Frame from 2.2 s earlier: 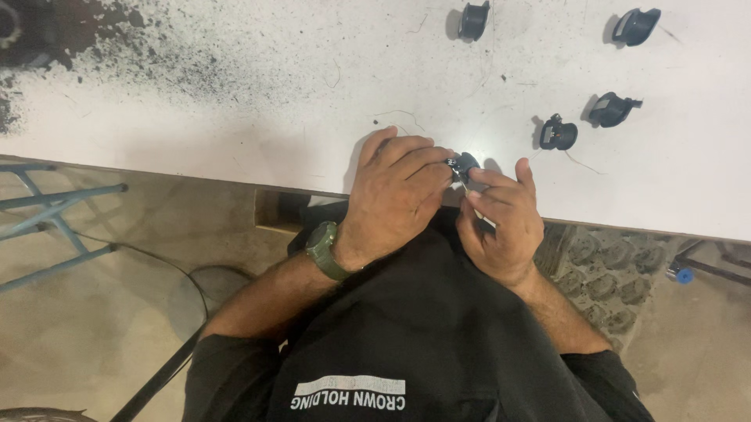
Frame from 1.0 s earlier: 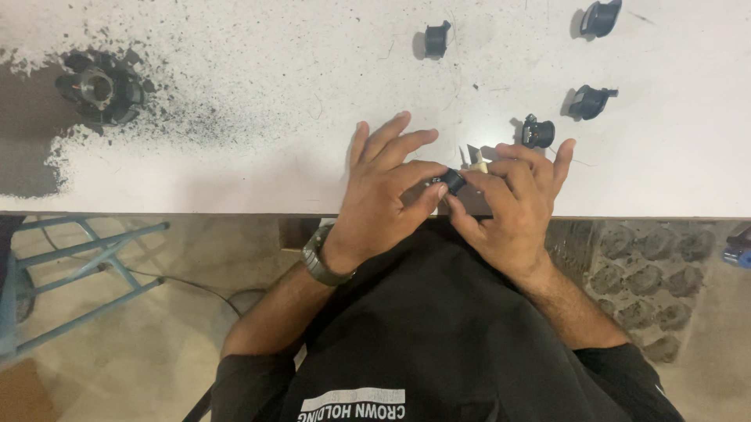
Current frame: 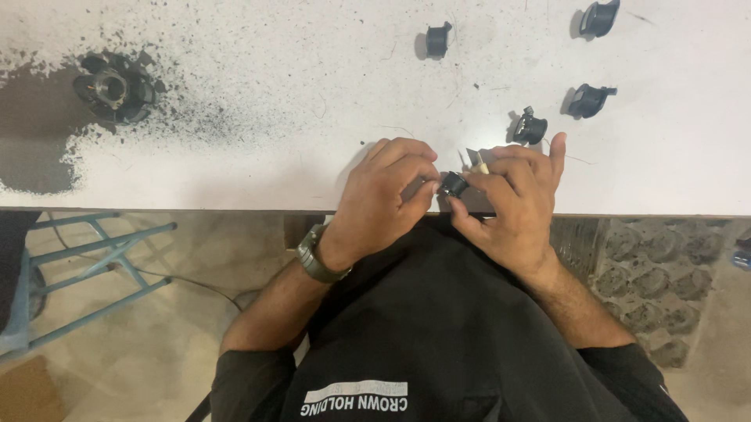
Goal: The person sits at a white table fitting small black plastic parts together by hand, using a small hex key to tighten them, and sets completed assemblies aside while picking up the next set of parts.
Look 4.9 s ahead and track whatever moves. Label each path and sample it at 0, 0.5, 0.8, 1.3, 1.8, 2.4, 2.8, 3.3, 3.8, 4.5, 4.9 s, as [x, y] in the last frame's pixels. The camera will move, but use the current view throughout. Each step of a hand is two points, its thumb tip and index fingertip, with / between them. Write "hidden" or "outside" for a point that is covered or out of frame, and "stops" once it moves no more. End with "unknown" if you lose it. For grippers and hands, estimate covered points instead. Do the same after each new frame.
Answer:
small knife with taped handle: [478, 163] [477, 214] [473, 224] [504, 199] [547, 144] [474, 158] [480, 165] [489, 206] [481, 218] [477, 224] [470, 227]
small black plastic bobbin: [453, 184] [457, 192] [459, 195] [490, 166] [545, 129] stops
small black plastic bobbin: [438, 41] [438, 41] [438, 41] [438, 41] [438, 76] [468, 188] [469, 185] [465, 184] [460, 182] stops
left hand: [433, 187]/[430, 179] [442, 199]/[431, 194] [447, 205]/[437, 199] [439, 184]/[436, 175] [437, 90]/[436, 65] [440, 200]/[442, 181] [404, 207]/[404, 203] [459, 207]/[449, 188] [447, 202]/[445, 196] stops
right hand: [455, 200]/[467, 180] [471, 215]/[483, 209] [463, 218]/[473, 212] [491, 187]/[495, 180] [548, 165]/[545, 158] [449, 205]/[460, 170] [451, 200]/[472, 178] [484, 212]/[499, 203] [471, 212]/[478, 204] [467, 214]/[473, 211] [466, 224]/[476, 221]

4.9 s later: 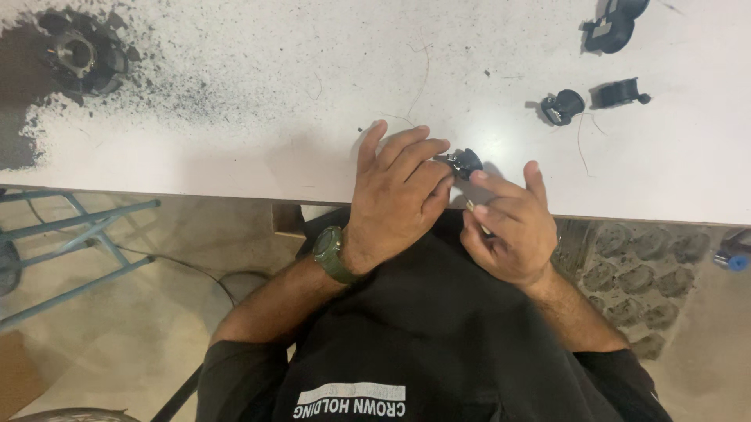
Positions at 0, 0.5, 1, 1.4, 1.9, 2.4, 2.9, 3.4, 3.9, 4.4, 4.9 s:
small knife with taped handle: [473, 209] [478, 207] [517, 140] [494, 141] [487, 147] [481, 150] [505, 193] [485, 217] [519, 189] [645, 0] [660, 18]
small black plastic bobbin: [465, 163] [465, 166] [468, 163] [465, 164] [461, 173] [459, 178] [465, 178] [473, 184] [492, 151] [542, 73] hidden
small black plastic bobbin: [629, 5] [629, 5] [629, 5] [629, 5] [629, 5] [629, 5] [629, 5] [629, 5] [629, 5] outside hidden
left hand: [447, 181]/[444, 172] [444, 183]/[448, 174] [449, 176]/[449, 142] [441, 174]/[441, 164] [435, 178]/[434, 174] [444, 176]/[438, 169] [443, 185]/[435, 181] [453, 194]/[443, 193] [455, 191]/[454, 182] [395, 168]/[397, 160] [381, 168]/[381, 165]
right hand: [468, 205]/[480, 204] [473, 192]/[474, 193] [494, 181]/[497, 156] [462, 180]/[478, 153] [460, 186]/[472, 163] [454, 193]/[468, 167] [494, 197]/[503, 195] [472, 207]/[483, 201] [504, 176]/[522, 163] [646, 22]/[646, 13] [443, 112]/[466, 96]

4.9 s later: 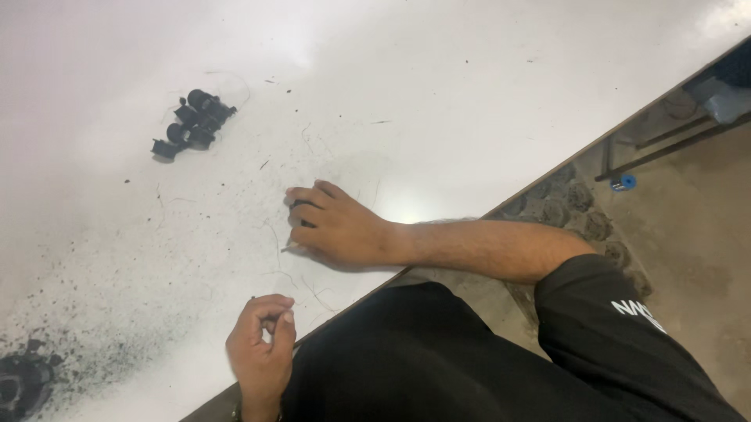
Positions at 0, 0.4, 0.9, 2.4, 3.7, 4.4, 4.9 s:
small knife with taped handle: [381, 130] [395, 129] [488, 68] [339, 268] [341, 226] [352, 214] [353, 206]
round black stator with metal hub: [9, 387] [9, 387] [9, 387] [9, 387] [9, 387] [9, 387] outside
left hand: [287, 312]/[285, 310] [287, 314]/[285, 313] [288, 315]/[286, 310] [121, 413]/[120, 417] [233, 382]/[230, 379] [244, 393]/[242, 395] [48, 346]/outside
right hand: [297, 251]/[302, 234] [399, 133]/[412, 136] [484, 67]/[495, 58] [343, 274]/[335, 274] [343, 231]/[342, 225] [357, 218]/[354, 216] [354, 211]/[358, 205]

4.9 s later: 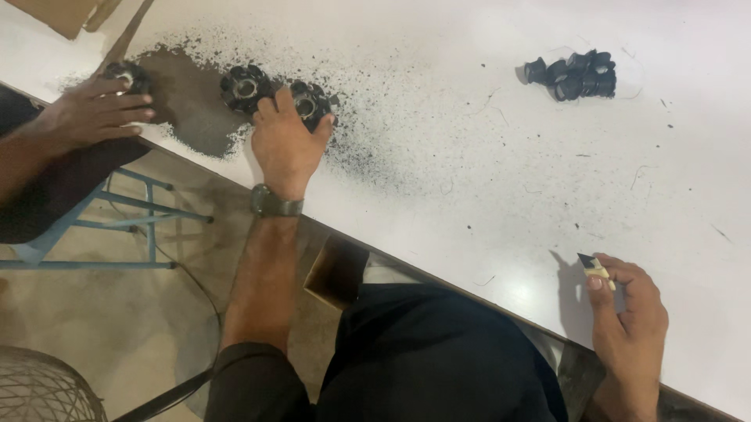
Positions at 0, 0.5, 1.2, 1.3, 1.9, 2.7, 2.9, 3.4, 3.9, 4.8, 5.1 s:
small knife with taped handle: [596, 270] [612, 272] [626, 269] [624, 269] [607, 278] [529, 320] [582, 319] [597, 312] [558, 316] [550, 319] [546, 317]
round black stator with metal hub: [307, 107] [512, 199] [607, 239] [613, 241] [605, 237] [465, 180] stops
round black stator with metal hub: [245, 88] [256, 85] [542, 241] [542, 241] [542, 241] [519, 271] [508, 281] [541, 284] [534, 290] [528, 291] [527, 293]
round black stator with metal hub: [123, 81] [123, 81] [207, 57] [210, 71] [435, 149] [442, 129] stops
left hand: [329, 121]/[284, 92] [281, 83]/[237, 60] [263, 29]/[207, 4] [252, 44]/[211, 35] [515, 285]/[517, 199] [514, 305]/[512, 226] [512, 324]/[507, 237] [534, 334]/[570, 271] [525, 295]/[528, 278] [528, 310]/[531, 281] [524, 294]/[531, 282]
right hand: [595, 275]/[599, 272] [610, 276]/[609, 278] [625, 275]/[623, 271] [622, 278]/[620, 273] [603, 281]/[604, 283] [526, 326]/[529, 321] [586, 323]/[579, 319] [590, 317]/[604, 313] [547, 318]/[576, 315] [537, 315]/[558, 311] [536, 315]/[554, 310]

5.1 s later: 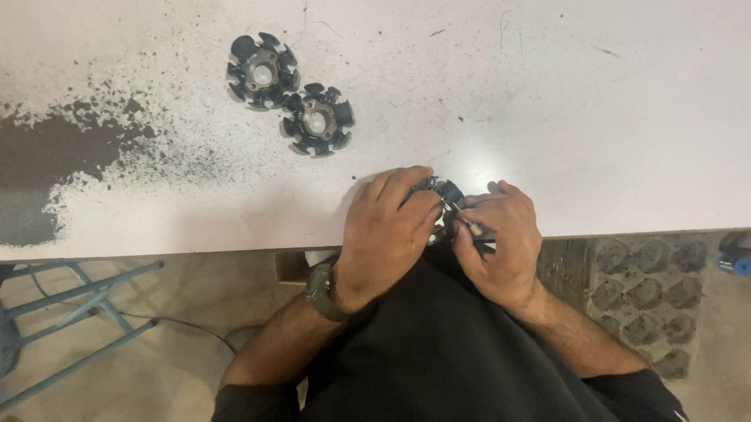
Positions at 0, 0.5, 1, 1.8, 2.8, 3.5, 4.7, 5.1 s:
small knife with taped handle: [467, 220] [467, 226] [471, 224] [481, 217] [473, 209] [454, 224] [443, 212] [550, 161]
round black stator with metal hub: [434, 210] [434, 207] [435, 207] [427, 210] [432, 209] [438, 216] [435, 215] [526, 158]
left hand: [436, 210]/[436, 195] [441, 217]/[439, 205] [434, 208]/[429, 201] [410, 190]/[393, 181] [419, 198]/[422, 186] [422, 205]/[422, 194] [422, 220]/[415, 213] [335, 148]/[288, 98]
right hand: [459, 221]/[469, 212] [457, 223]/[461, 211] [462, 224]/[472, 214] [476, 217]/[490, 206] [459, 203]/[471, 195] [447, 227]/[457, 223] [440, 216]/[450, 218] [539, 163]/[550, 152]

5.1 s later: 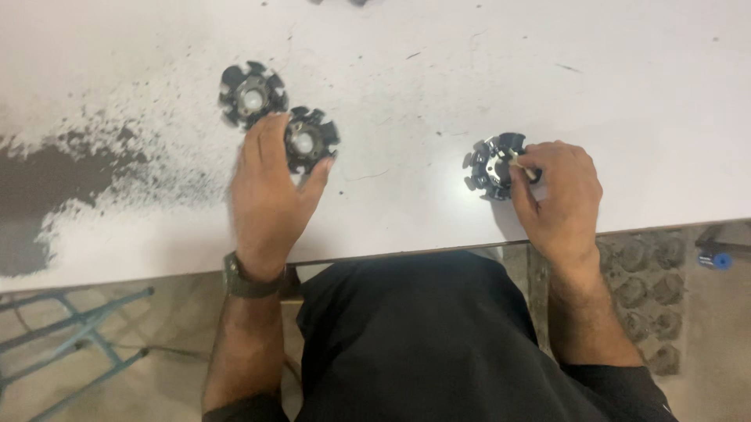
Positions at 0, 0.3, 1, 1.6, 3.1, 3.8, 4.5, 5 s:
small knife with taped handle: [524, 168] [553, 142] [442, 208] [441, 209] [449, 198] [447, 207] [442, 216] [437, 212]
round black stator with metal hub: [305, 141] [383, 192] [409, 200] [407, 202] [405, 207] [405, 210] [418, 207] [415, 206]
round black stator with metal hub: [502, 166] [533, 143] stops
left hand: [324, 165]/[277, 120] [401, 218]/[359, 172] [411, 208]/[405, 197] [418, 204]/[410, 197] [407, 186]/[404, 179] [407, 207]/[405, 198] [403, 190]/[401, 183] [401, 194]/[397, 189]
right hand: [516, 171]/[524, 160] [546, 149]/[559, 145] [437, 212]/[441, 199] [433, 211]/[439, 201] [442, 200]/[449, 189] [436, 207]/[442, 195] [434, 216]/[442, 206] [430, 213]/[438, 205]

